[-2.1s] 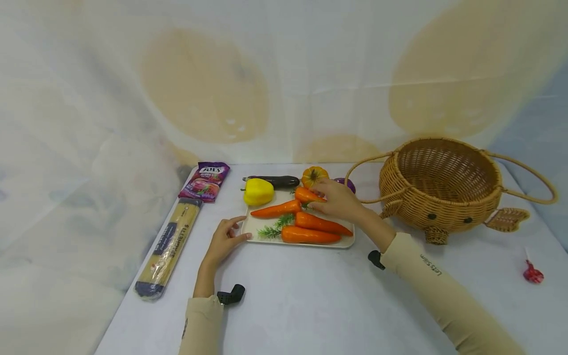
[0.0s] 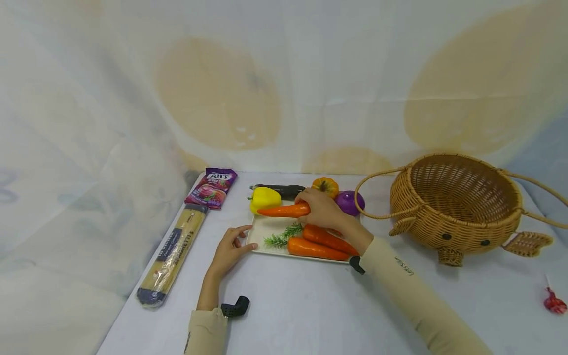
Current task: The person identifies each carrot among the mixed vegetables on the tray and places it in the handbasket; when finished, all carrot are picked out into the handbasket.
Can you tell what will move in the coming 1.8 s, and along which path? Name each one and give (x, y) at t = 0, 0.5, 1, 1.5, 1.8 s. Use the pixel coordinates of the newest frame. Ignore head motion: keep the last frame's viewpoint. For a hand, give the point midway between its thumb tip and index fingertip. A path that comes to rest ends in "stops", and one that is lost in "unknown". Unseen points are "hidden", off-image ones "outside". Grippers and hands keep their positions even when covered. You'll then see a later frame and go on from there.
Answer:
orange carrot with green leaves: (287, 210) (299, 206) (326, 199) (365, 190) (390, 186)
right hand: (297, 213) (310, 210) (338, 202) (377, 195) (403, 190)

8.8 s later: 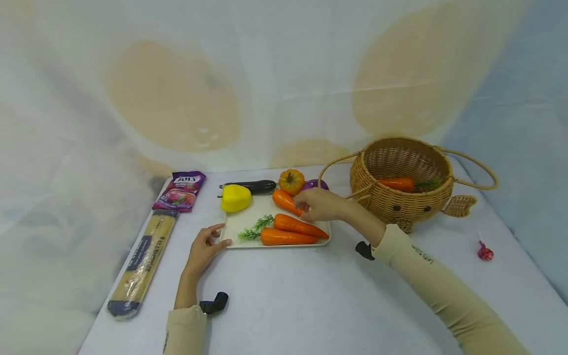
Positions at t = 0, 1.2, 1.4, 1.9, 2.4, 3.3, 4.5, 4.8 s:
orange carrot with green leaves: (287, 238) (287, 238) (287, 238) (287, 238) (287, 238) (273, 230) stops
orange carrot with green leaves: (299, 226) (299, 226) (299, 226) (299, 226) (293, 223) (281, 219) (268, 217) (269, 217)
right hand: (299, 216) (268, 236) (268, 233) (278, 202) (269, 231) (258, 235) (257, 244) (262, 241)

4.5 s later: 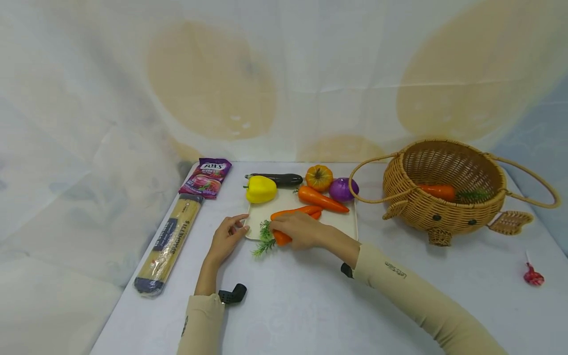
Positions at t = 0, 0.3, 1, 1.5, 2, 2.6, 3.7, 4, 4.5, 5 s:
orange carrot with green leaves: (294, 231) (297, 231) (306, 232) (305, 230) (306, 230) (306, 230) (308, 222) (306, 219) (314, 217) (327, 214)
right hand: (280, 239) (285, 238) (298, 241) (302, 233) (305, 228) (304, 216) (310, 221) (310, 218) (320, 218) (332, 218)

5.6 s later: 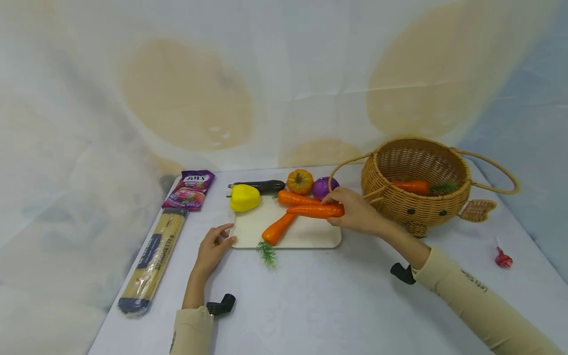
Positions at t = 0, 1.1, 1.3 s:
orange carrot with green leaves: (318, 211) (328, 190) hidden
right hand: (326, 214) (336, 192) unknown

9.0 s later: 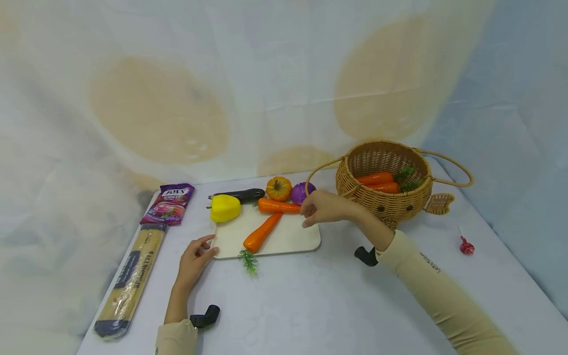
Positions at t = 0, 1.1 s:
right hand: (304, 222) (264, 233)

